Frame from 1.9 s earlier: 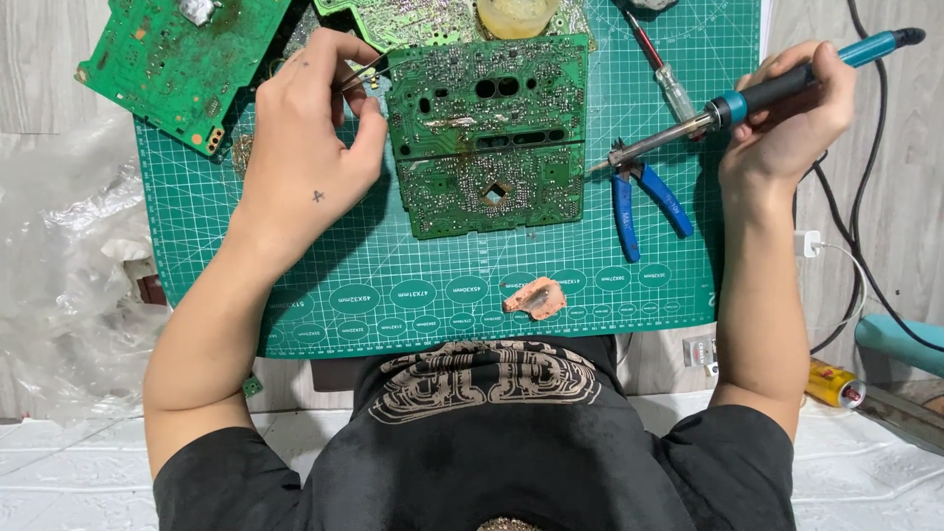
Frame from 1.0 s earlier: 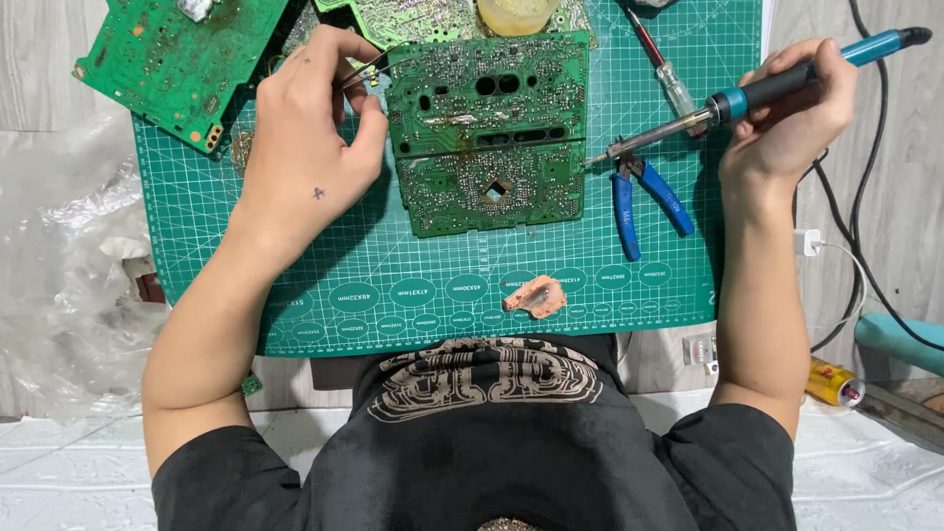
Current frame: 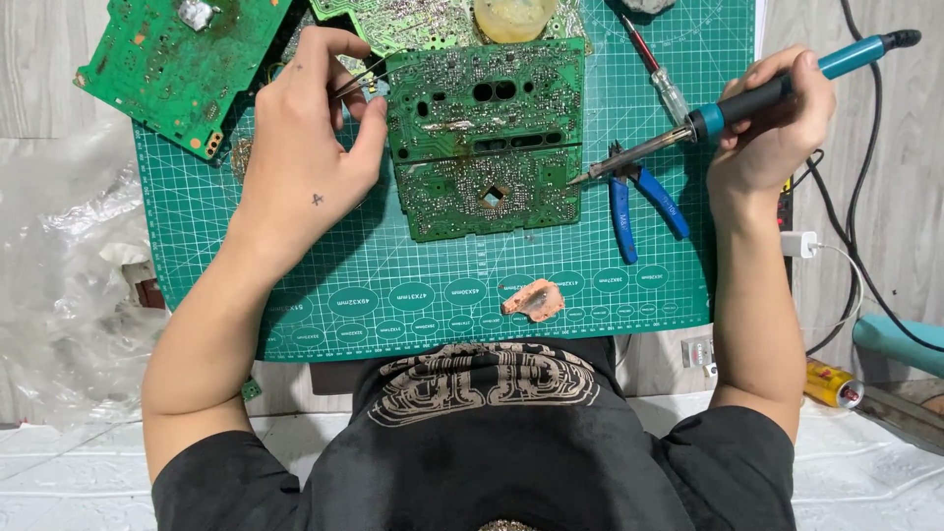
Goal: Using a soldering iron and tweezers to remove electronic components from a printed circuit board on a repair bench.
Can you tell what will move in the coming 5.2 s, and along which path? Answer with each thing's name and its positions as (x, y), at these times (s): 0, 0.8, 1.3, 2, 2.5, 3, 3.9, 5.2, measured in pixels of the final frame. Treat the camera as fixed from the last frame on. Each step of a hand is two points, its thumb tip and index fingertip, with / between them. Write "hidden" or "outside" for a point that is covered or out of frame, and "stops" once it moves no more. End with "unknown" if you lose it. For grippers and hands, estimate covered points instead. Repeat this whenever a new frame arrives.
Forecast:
teal and black soldering iron: (711, 119) (704, 129) (703, 125) (689, 121) (695, 122) (690, 125) (702, 124) (770, 72)
black tweezers: (357, 81) (358, 82) (357, 83) (358, 83) (359, 84) (358, 84) (356, 83) (302, 94)
left hand: (376, 103)/(364, 58) (377, 102)/(367, 62) (379, 102)/(366, 63) (378, 104)/(366, 60) (378, 105)/(366, 60) (379, 103)/(366, 63) (379, 102)/(362, 73) (294, 101)/(299, 95)
right hand: (806, 60)/(754, 92) (790, 66)/(742, 100) (794, 63)/(743, 93) (774, 60)/(728, 90) (787, 64)/(737, 92) (785, 72)/(740, 98) (799, 70)/(749, 98) (854, 62)/(800, 75)

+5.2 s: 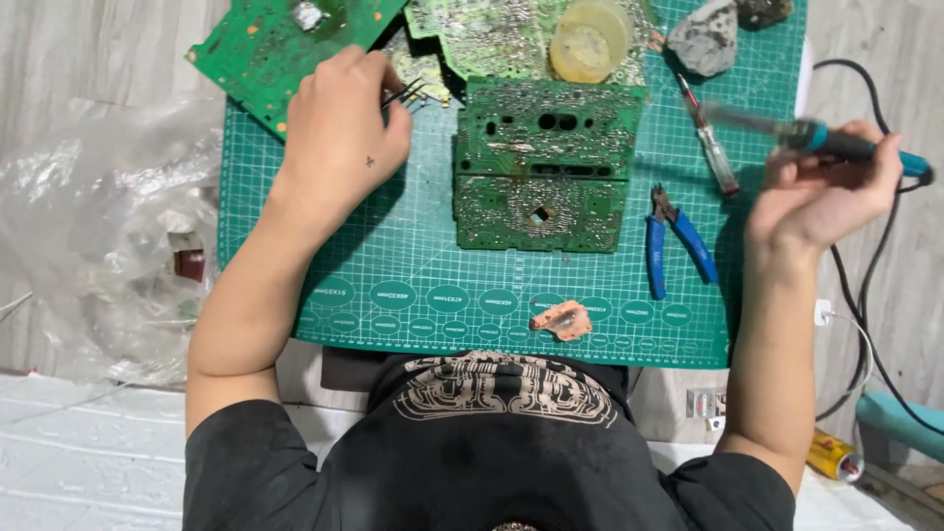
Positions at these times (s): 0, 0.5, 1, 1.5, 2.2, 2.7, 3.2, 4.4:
teal and black soldering iron: (814, 139) (782, 78) (773, 72) (764, 72) stops
black tweezers: (401, 96) (404, 98) (427, 71) (426, 92) stops
left hand: (386, 101)/(390, 97) (373, 110)/(382, 99) (406, 89)/(411, 78) (403, 101)/(388, 96) (471, 195)/(413, 178) (418, 184)/(403, 187) (355, 115)/(371, 133) (474, 153)/(471, 162)
right hand: (892, 140)/(841, 145) (838, 101)/(795, 103) (822, 105)/(797, 106) (809, 109)/(774, 101) (798, 115)/(757, 105) (793, 115)/(752, 105) (774, 118)/(766, 123) (612, 176)/(724, 104)

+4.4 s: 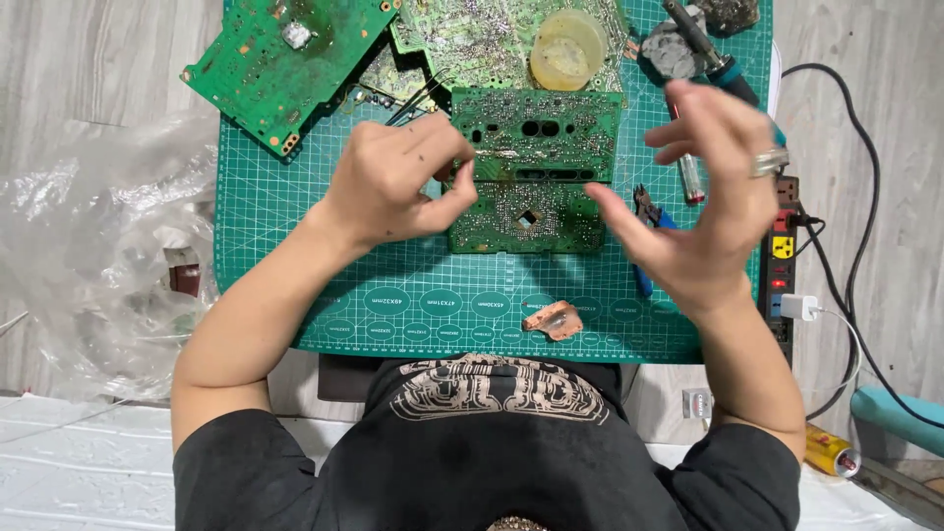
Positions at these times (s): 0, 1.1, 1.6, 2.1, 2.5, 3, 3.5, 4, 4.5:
left hand: (461, 157)/(458, 166) (470, 156)/(468, 165) (562, 218)/(585, 173) (594, 179)/(581, 173) (578, 174)/(567, 165) (566, 198)/(554, 196) (570, 194)/(561, 192) (569, 200)/(564, 195) (561, 185)/(552, 183)
right hand: (591, 174)/(686, 102) (640, 169)/(652, 166) (614, 182)/(646, 177) (625, 186)/(637, 168) (614, 184)/(623, 183) (602, 192)/(605, 183) (610, 189)/(619, 167) (608, 185)/(619, 146) (724, 103)/(743, 91)

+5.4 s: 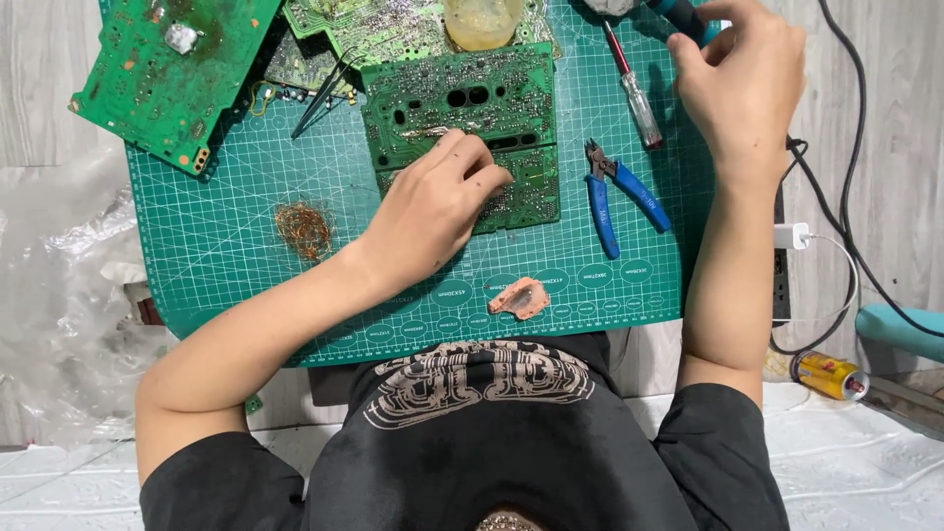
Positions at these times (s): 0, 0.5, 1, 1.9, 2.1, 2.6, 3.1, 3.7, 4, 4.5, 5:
teal and black soldering iron: (673, 7) (673, 9) (677, 22) (685, 49) (679, 54) (679, 68) (673, 68) stops
left hand: (472, 178)/(494, 174) (471, 178)/(496, 175) (484, 166)/(500, 111) (457, 180)/(489, 177) stops
right hand: (678, 36)/(693, 15) (672, 33)/(678, 9) outside/(781, 1) (702, 6)/(697, 20) (699, 10)/(703, 18) (704, 19)/(705, 25) (695, 21)/(697, 29) (697, 19)/(696, 33) (697, 20)/(697, 31) (695, 19)/(697, 38) (694, 20)/(699, 46)

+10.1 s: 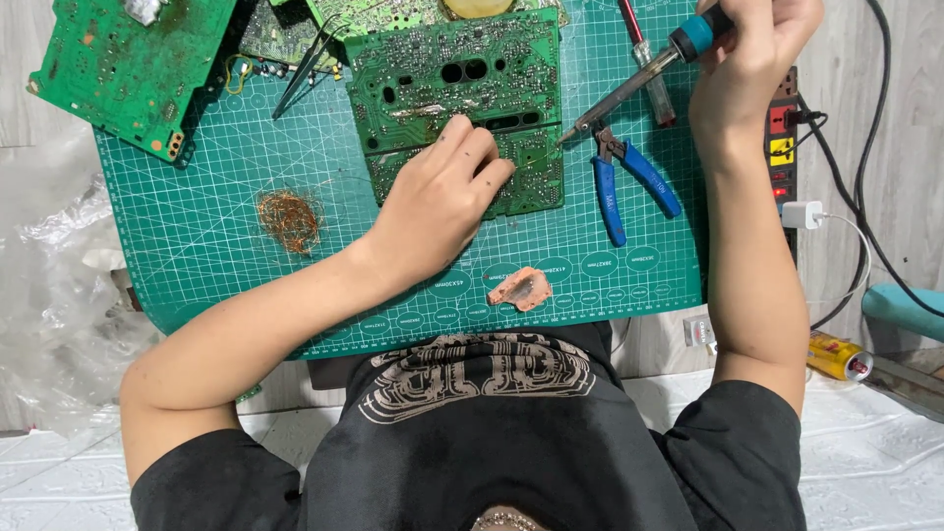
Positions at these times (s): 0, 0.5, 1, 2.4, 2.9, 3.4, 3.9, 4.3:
teal and black soldering iron: (695, 37) (703, 33) (736, 15) (759, 4) outside stops
left hand: (468, 161)/(492, 171) (471, 162)/(492, 170) (467, 162)/(490, 171) (474, 164)/(496, 170) (475, 168)/(495, 170) (495, 169)/(502, 173) (500, 186)/(505, 176) (503, 184)/(505, 179)
right hand: outside/(733, 23) outside/(751, 25) outside/(782, 1) outside outside outside outside outside

